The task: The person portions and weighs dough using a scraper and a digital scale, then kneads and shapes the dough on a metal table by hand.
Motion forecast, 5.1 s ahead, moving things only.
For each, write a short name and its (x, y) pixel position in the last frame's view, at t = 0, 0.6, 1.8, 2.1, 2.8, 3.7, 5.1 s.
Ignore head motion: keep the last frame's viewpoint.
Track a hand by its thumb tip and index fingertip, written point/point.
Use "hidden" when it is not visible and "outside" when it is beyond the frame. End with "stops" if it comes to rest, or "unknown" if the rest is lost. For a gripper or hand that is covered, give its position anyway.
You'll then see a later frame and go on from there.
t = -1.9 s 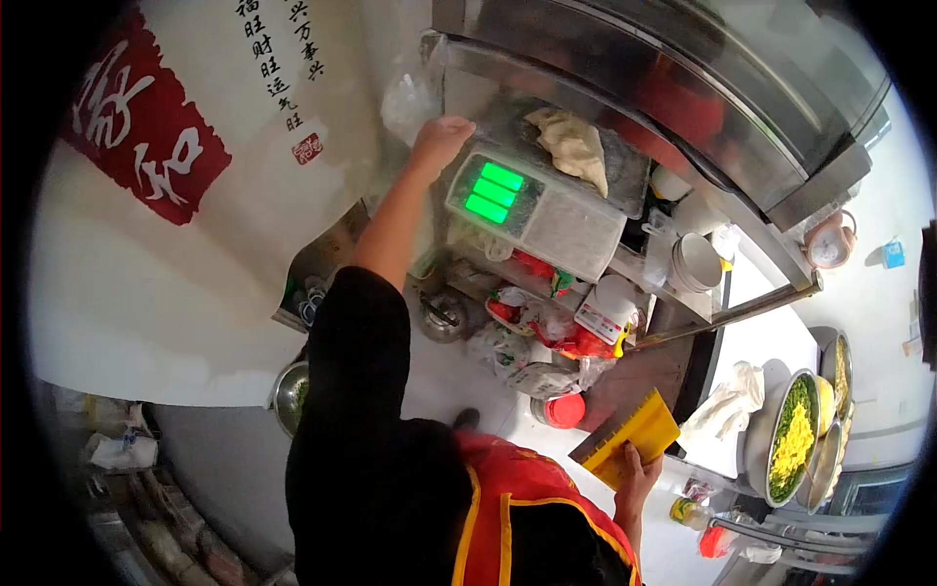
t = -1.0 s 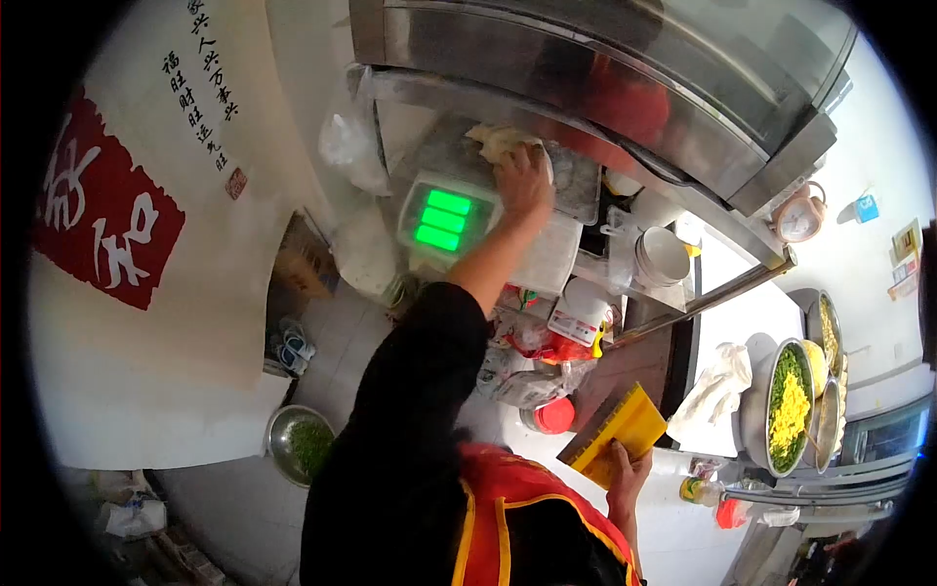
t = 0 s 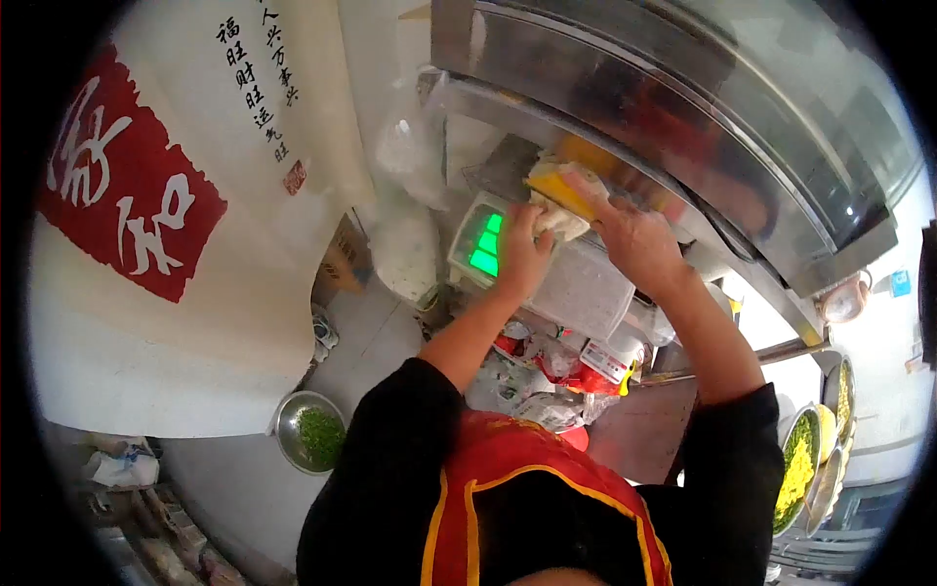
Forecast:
yellow dough scraper: (565, 188) (523, 176) (633, 251) (621, 241) (600, 235) (648, 339) (676, 468)
large lump of dough: (562, 205) (558, 169) (556, 180) (556, 180) (556, 180) (556, 180) (627, 326)
small scrap of dough: hidden hidden (430, 247) (458, 229) (538, 202) (471, 189) (577, 194)
left hand: (547, 235)/(541, 212) (560, 224)/(541, 199) (416, 241)/(428, 224) (459, 214)/(467, 209) (550, 215)/(543, 200) (469, 157)/(471, 160) (621, 269)/(620, 279)
right hand: (604, 226)/(574, 173) (554, 208)/(517, 161) (662, 271)/(661, 201) (648, 261)/(648, 192) (620, 252)/(643, 192) (661, 355)/(688, 304) (664, 483)/(710, 466)

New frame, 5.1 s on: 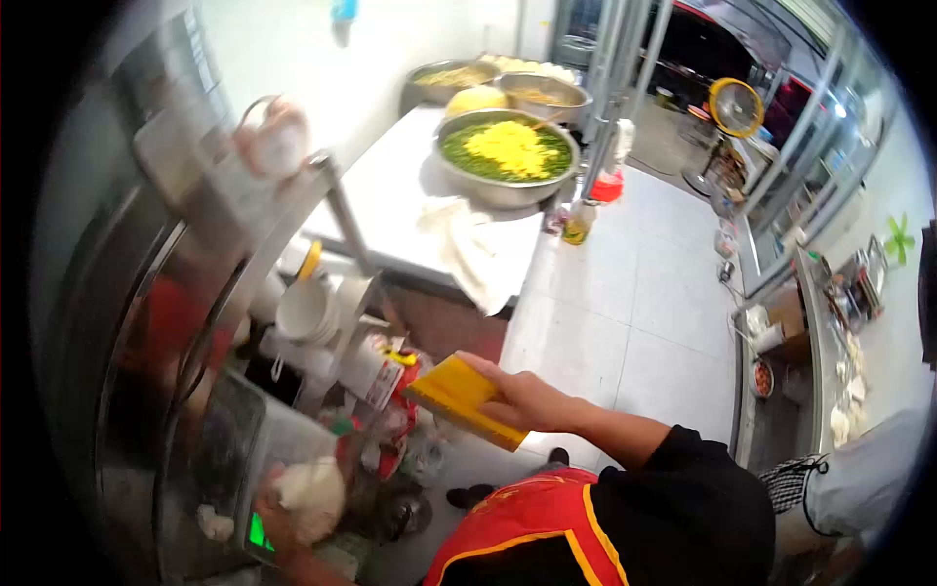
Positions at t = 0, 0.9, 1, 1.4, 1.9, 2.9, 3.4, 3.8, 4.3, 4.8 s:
yellow dough scraper: (466, 400) (795, 305) (808, 315) (826, 353) (842, 383) (859, 394) (860, 392) (879, 360) (878, 350) (877, 346)
large lump of dough: (310, 495) (752, 331) (765, 329) (788, 308) (810, 347) (850, 367) stops
left hand: (267, 471)/(280, 458) (749, 310)/(757, 321) (764, 311)/(770, 322) (788, 298)/(793, 308) (813, 337)/(811, 348) (852, 369)/(852, 360) (856, 361)/(861, 349) (874, 339)/(874, 362) (879, 335)/(880, 359) (874, 334)/(881, 353)
right hand: (486, 408)/(466, 351) (789, 341)/(805, 311) (803, 343)/(819, 316) (825, 362)/(839, 358) (840, 389)/(852, 389) (859, 395)/(865, 406) (862, 392)/(866, 403) (880, 363)/(884, 363) (878, 355)/(879, 355) (876, 350)/(879, 348)

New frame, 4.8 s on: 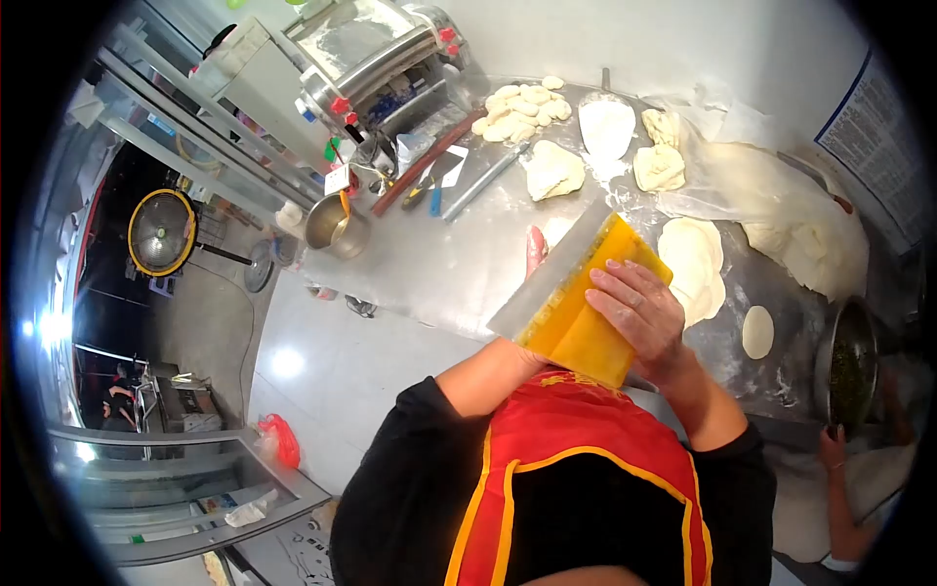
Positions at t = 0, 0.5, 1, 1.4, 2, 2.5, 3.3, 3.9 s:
yellow dough scraper: (583, 297) (592, 287) (599, 311) (589, 310) (580, 311) (636, 289) (615, 274) (549, 145)
left hand: (520, 229)/(614, 225) (519, 260)/(622, 262) (495, 303)/(601, 271) (511, 296)/(634, 307) (521, 261)/(612, 279) (550, 284)/(471, 180) (428, 200)/(500, 190) (451, 291)/(469, 294)
right hand: (597, 331)/(596, 294) (606, 313)/(611, 277) (631, 331)/(604, 318) (625, 323)/(604, 301) (611, 330)/(592, 305) (643, 308)/(643, 276) (627, 280)/(626, 253) (560, 148)/(562, 108)

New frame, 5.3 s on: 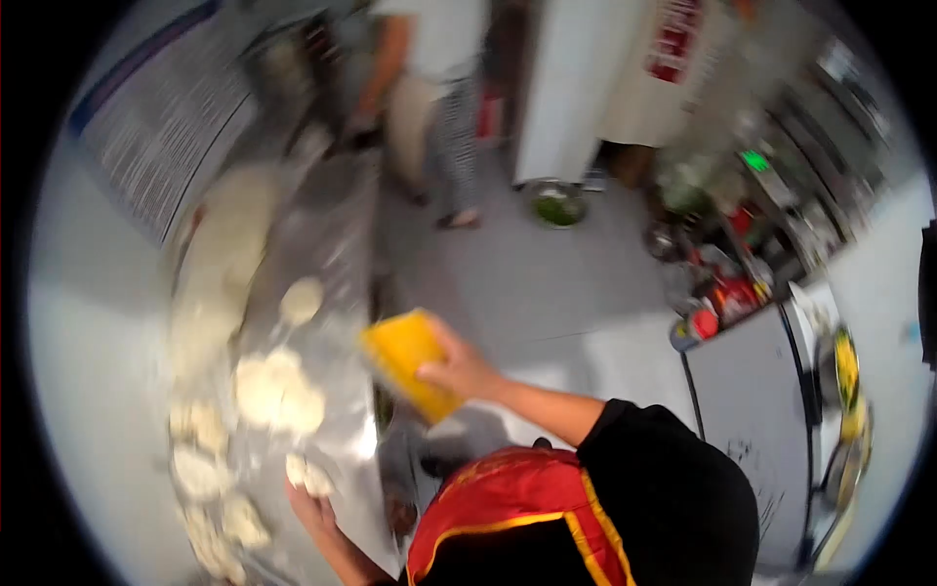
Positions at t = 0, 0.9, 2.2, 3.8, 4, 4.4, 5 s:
yellow dough scraper: (411, 365) (716, 277) (740, 284) (681, 266) (656, 272) (586, 269) (436, 210)
small lump of dough: (307, 475) (649, 272) (753, 143) hidden hidden hidden hidden
left hand: (301, 475)/(295, 457) (638, 261)/(641, 259) (751, 144)/(750, 141) (781, 202)/(784, 201) (772, 239)/(777, 244) (732, 302)/(732, 308) (539, 367)/(527, 374)
right hand: (424, 369)/(422, 314) (721, 288)/(733, 264) (741, 287)/(750, 281) (680, 264)/(680, 277) (658, 270)/(655, 282) (584, 263)/(570, 270) (438, 204)/(426, 197)

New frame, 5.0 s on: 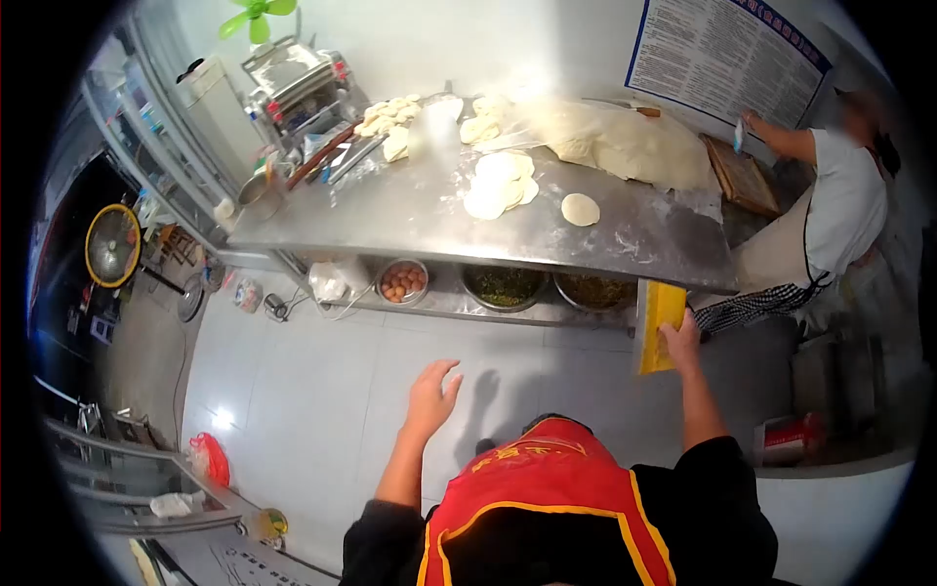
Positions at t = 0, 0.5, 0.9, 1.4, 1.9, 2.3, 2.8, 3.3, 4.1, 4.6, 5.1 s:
yellow dough scraper: (659, 325) (617, 156) (609, 97) (581, 109) (565, 136) (572, 121) (596, 149) (622, 180) (649, 273) outside outside
large lump of dough: hidden hidden hidden (559, 136) (560, 152) (561, 153) (566, 159) (578, 150) (631, 253) (639, 501) outside
left hand: (458, 378)/(455, 364) (565, 191)/(559, 172) (567, 125)/(550, 107) (586, 149)/(572, 126) (566, 160)/(563, 144) (558, 160)/(551, 146) (564, 142)/(548, 140) (577, 152)/(572, 138) (634, 255)/(625, 234) (661, 492)/(654, 499) outside
right hand: (665, 325)/(673, 314) (623, 156)/(628, 144) (616, 109)/(621, 101) (593, 118)/(587, 101) (578, 140)/(566, 127) (579, 124)/(568, 115) (552, 124)/(546, 117) (624, 178)/(626, 158) (649, 277)/(689, 266) outside outside

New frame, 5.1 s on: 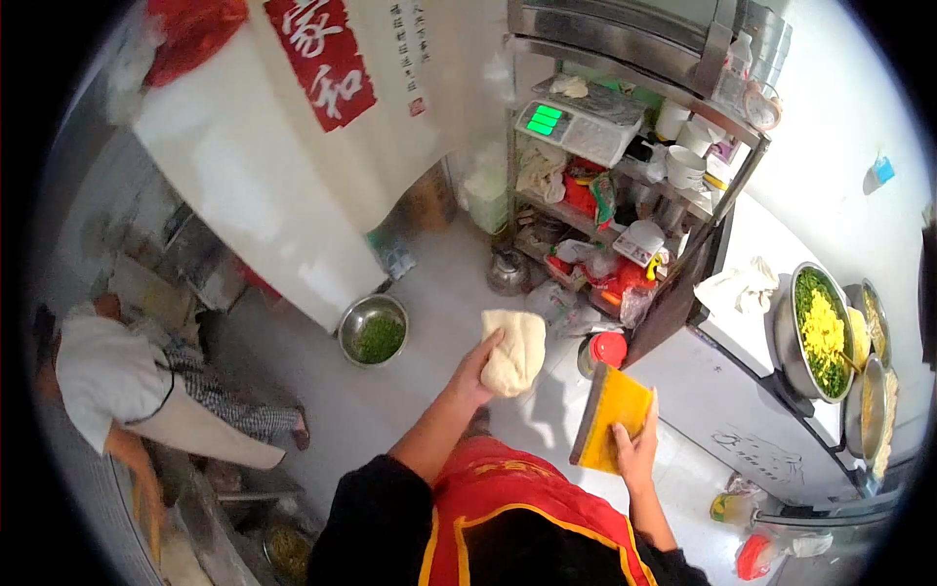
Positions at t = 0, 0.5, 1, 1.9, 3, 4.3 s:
yellow dough scraper: (612, 419) (646, 300) (649, 215) (640, 112) (595, 86) (621, 99)
small lump of dough: (568, 86) (568, 86) (562, 79) (557, 63) (557, 63) (571, 78)
large lump of dough: (512, 350) (588, 116) (602, 104) (595, 84) (567, 54) (567, 54)
left hand: (498, 329)/(520, 330) (588, 103)/(583, 102) (592, 85)/(585, 86) (603, 111)/(597, 87) (563, 72)/(561, 73) (575, 91)/(569, 83)
right hand: (619, 427)/(656, 390) (651, 309)/(684, 292) (657, 222)/(682, 204) (642, 125)/(659, 104) (607, 99)/(606, 74) (623, 110)/(633, 87)

